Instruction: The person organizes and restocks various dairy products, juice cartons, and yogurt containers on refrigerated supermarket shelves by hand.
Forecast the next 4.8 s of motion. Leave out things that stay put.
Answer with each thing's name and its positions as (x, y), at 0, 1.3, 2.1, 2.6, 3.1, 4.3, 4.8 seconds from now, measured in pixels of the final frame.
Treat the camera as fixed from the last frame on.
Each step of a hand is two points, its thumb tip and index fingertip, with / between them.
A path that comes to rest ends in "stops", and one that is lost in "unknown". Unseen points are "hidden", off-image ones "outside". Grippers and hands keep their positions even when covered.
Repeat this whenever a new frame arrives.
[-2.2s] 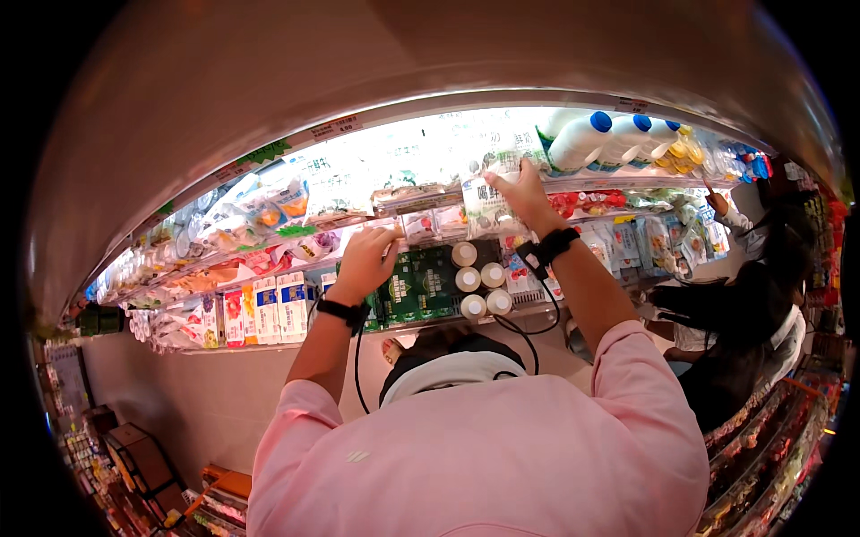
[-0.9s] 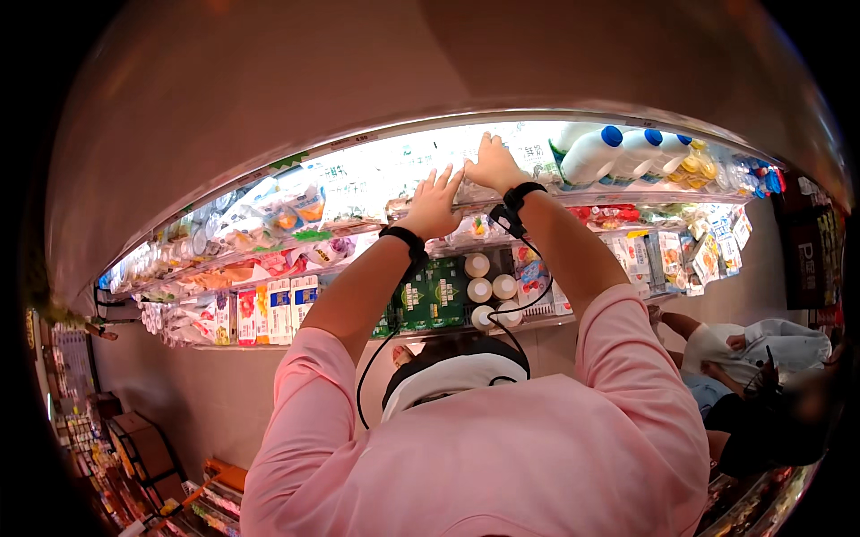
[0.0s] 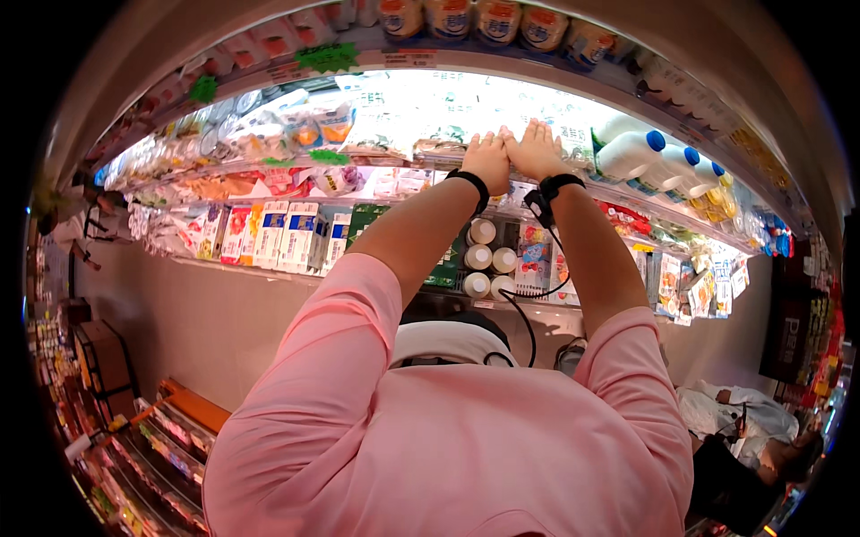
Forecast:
white milk pouch with green print: (521, 124) (497, 131) (497, 131) hidden hidden hidden hidden
white yogurt pack with orange fruit picture: (335, 125) (335, 125) (335, 125) (315, 137) (309, 140) stops
left hand: (495, 173)/(502, 136) (191, 289)/(194, 283) (226, 165)/(225, 146) (228, 155)/(226, 139) (230, 151)/(229, 137) (215, 161)/(219, 143) (221, 158)/(225, 142)
right hand: (500, 130)/(530, 118) (233, 246)/(235, 226) (235, 163)/(232, 140) (265, 146)/(269, 130) (262, 144)/(267, 133) (251, 108)/(253, 105) (269, 126)/(273, 116)

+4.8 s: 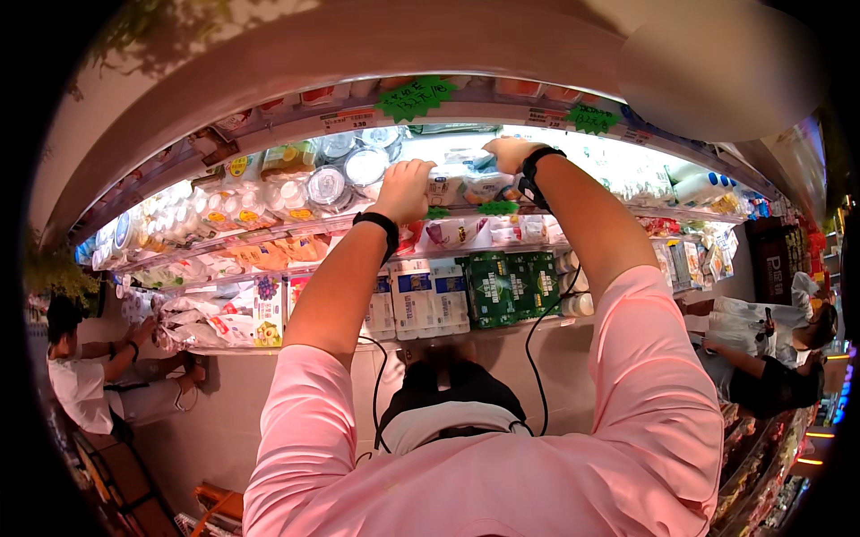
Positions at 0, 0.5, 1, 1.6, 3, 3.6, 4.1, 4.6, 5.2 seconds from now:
green and gold yogurt multipack: (288, 160) (288, 160) (288, 160) (288, 160) (287, 168) (280, 183) (274, 176) stops
left hand: (421, 193)/(436, 170) (456, 254)/(448, 210) (346, 390)/(331, 372) (179, 376)/(181, 373) (156, 282)/(159, 279) (188, 210)/(200, 204) (202, 191)/(202, 203) (197, 207)/(200, 207) (198, 211)/(204, 208)
right hand: (504, 161)/(486, 149) (502, 202)/(506, 181) (497, 270)/(500, 223) (304, 300)/(311, 307) (258, 180)/(270, 195) (249, 208)/(282, 166) (239, 205)/(269, 177) (251, 187)/(277, 161) (258, 193)/(283, 166)

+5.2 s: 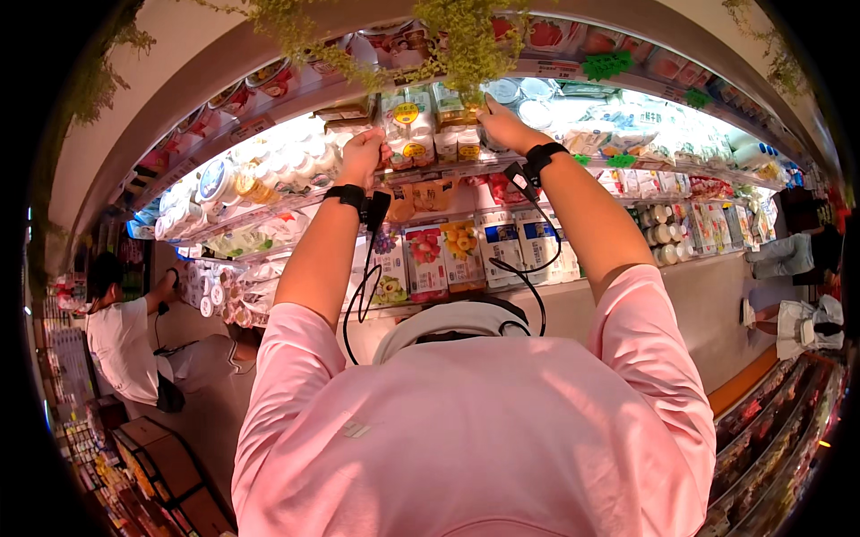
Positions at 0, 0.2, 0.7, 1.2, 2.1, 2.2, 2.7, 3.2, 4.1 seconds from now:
brown and gold yogurt multipack: (345, 111) (345, 111) (345, 111) (337, 122) (342, 126) (341, 125) (354, 123) stops
left hand: (379, 132)/(381, 131) (374, 137)/(374, 136) (303, 142)/(302, 137) (310, 140)/(315, 129) (306, 138)/(311, 137) (302, 139)/(311, 140) (329, 141)/(331, 141) (272, 227)/(279, 221) (261, 203)/(249, 168)
right hand: (477, 115)/(489, 98) (476, 118)/(494, 96) (356, 140)/(378, 109) (313, 147)/(329, 131) (326, 168)/(344, 134) (325, 163)/(343, 137) (348, 144)/(363, 137) (323, 199)/(329, 200) (277, 199)/(263, 169)

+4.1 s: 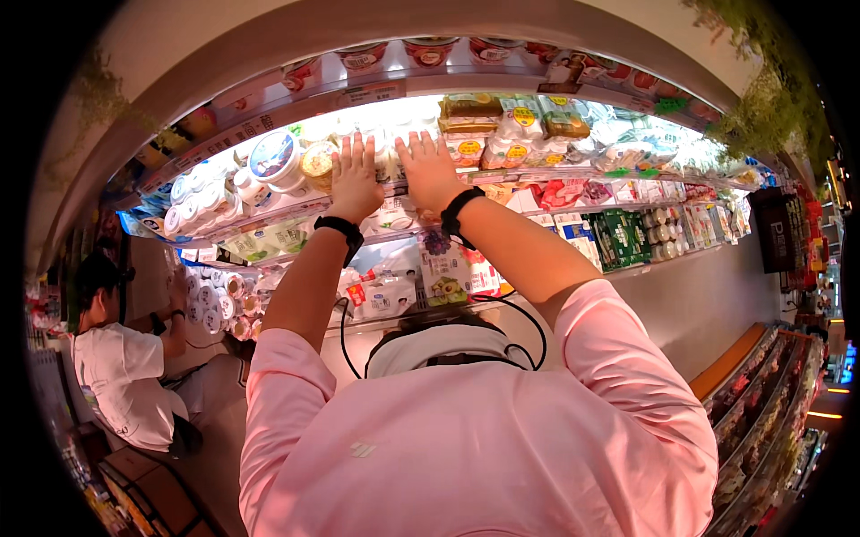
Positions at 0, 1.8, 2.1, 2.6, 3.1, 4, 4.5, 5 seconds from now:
left hand: (376, 180)/(372, 134) (376, 188)/(372, 152) (275, 182)/(257, 157) (247, 184)/(250, 180) (264, 185)/(272, 191) (234, 198)/(232, 183) (229, 211)/(230, 180) (171, 224)/(156, 228)
right hand: (412, 177)/(400, 138) (425, 196)/(419, 160) (347, 198)/(340, 171) (273, 166)/(284, 151) (274, 210)/(274, 211) (252, 193)/(242, 161) (257, 203)/(241, 163) (200, 192)/(211, 182)

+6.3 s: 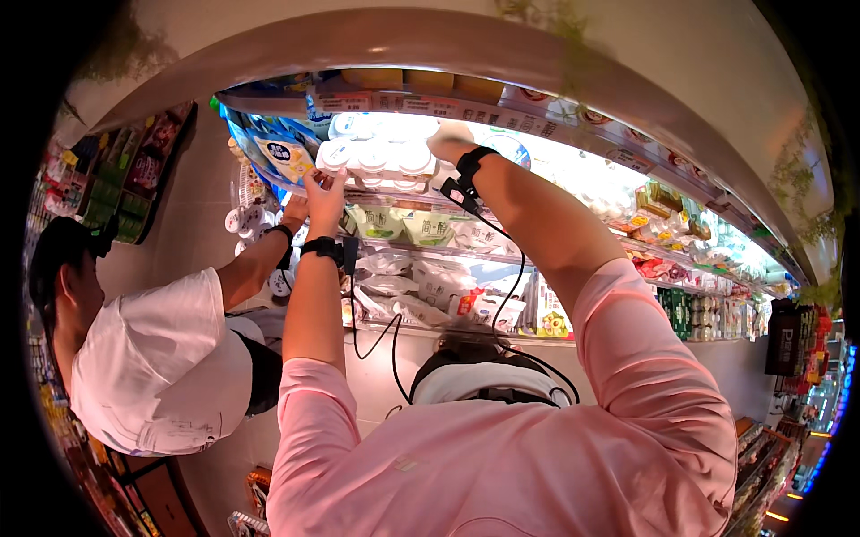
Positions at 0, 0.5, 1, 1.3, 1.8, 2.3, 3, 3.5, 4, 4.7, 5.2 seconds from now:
left hand: (343, 168)/(323, 166) (394, 205)/(385, 203) (637, 271)/(637, 274) (715, 298)/(716, 303) (743, 321)/(742, 324) (765, 291)/(765, 292) (820, 382)/(821, 378) (821, 382)/(823, 381) (828, 363)/(829, 365) (815, 366)/(816, 368) (786, 325)/(785, 317)
right hand: (430, 135)/(435, 132) (506, 204)/(504, 190) (703, 342)/(702, 345) (727, 381)/(726, 383) (746, 385)/(746, 386) (774, 361)/(773, 361) (785, 405)/(783, 405) (787, 395)/(786, 394) (800, 381)/(799, 380) (805, 370)/(804, 368) (795, 340)/(795, 340)

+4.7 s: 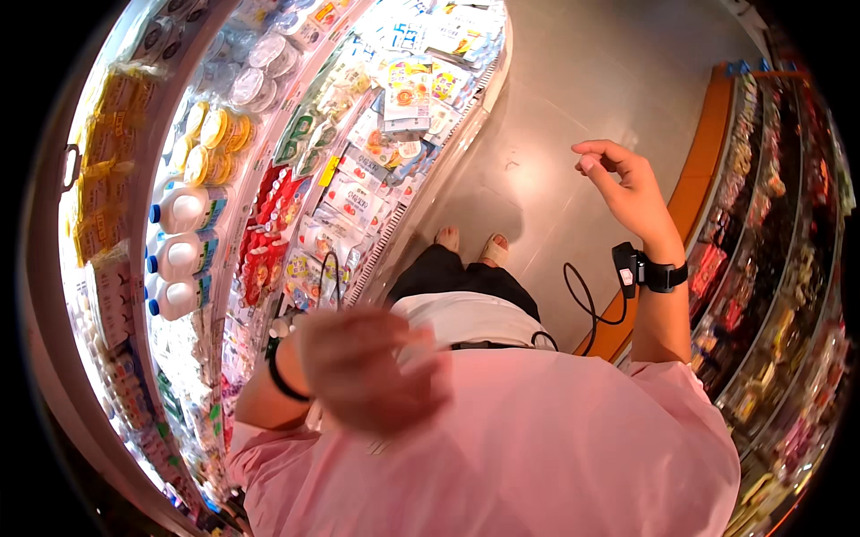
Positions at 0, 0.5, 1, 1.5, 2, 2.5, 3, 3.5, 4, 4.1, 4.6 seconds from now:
stack of peach yogurt pouches: (407, 94) (405, 84) (407, 88) (405, 94) (409, 90) (404, 97) (430, 104) (452, 123) (411, 166) (397, 177) (372, 218)
left hand: (424, 392)/(439, 417) (413, 82)/(392, 76) (417, 75)/(400, 70) (421, 101)/(402, 89) (420, 104)/(402, 86) (395, 103)/(376, 102) (432, 107)/(419, 118) (448, 124)/(448, 126) (426, 156)/(421, 156) (412, 165)/(407, 166) (381, 210)/(377, 215)
right hand: (585, 161)/(578, 152) (474, 55)/(476, 50) (463, 40)/(463, 45) (489, 53)/(488, 60) (426, 88)/(415, 82) (411, 100)/(427, 93) (437, 106)/(451, 94) (448, 114)/(449, 110) (431, 144)/(426, 135) (419, 153)/(414, 146) (414, 183)/(403, 181)

